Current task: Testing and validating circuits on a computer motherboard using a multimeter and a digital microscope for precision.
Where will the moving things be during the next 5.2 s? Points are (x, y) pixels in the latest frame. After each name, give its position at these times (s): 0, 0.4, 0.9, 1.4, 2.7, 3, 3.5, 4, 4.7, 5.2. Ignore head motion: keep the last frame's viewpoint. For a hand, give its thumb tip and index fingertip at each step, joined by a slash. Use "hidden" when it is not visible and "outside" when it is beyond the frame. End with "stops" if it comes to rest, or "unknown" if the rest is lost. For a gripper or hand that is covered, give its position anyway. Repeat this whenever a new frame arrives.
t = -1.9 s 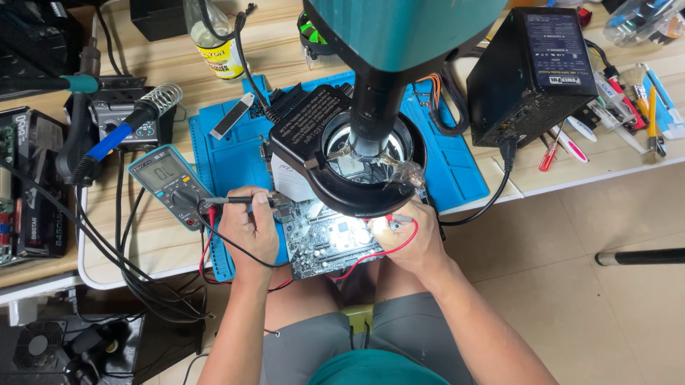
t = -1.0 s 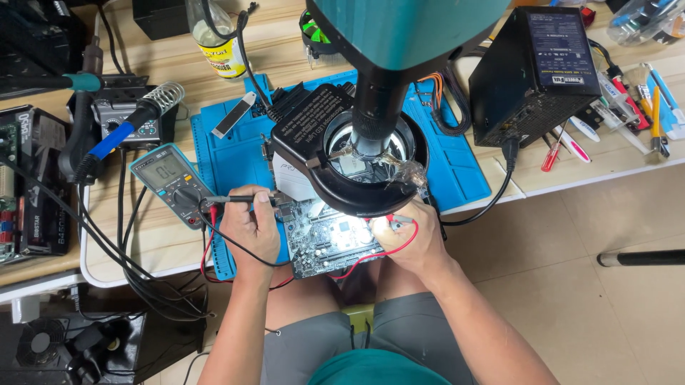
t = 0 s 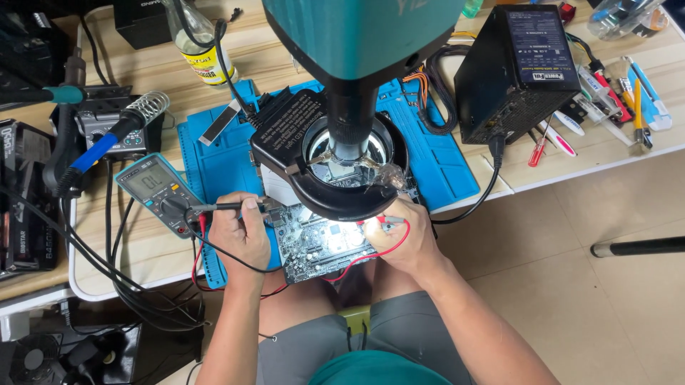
right hand: (370, 222)/(374, 220) (370, 224)/(376, 222) (365, 219)/(367, 215) (363, 222)/(369, 214) (367, 221)/(367, 218) (364, 221)/(365, 214) (365, 222)/(363, 216) (366, 223)/(366, 216) (366, 222)/(367, 218) (363, 227)/(359, 217)

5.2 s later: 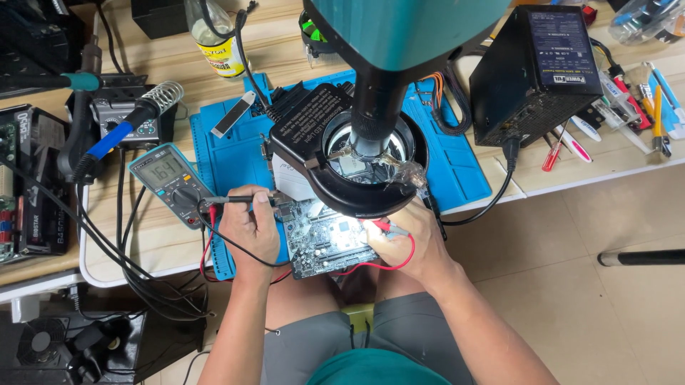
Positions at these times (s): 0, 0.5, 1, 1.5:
right hand: (373, 226)/(370, 216) (375, 225)/(373, 215) (377, 225)/(376, 217) (384, 224)/(390, 231)

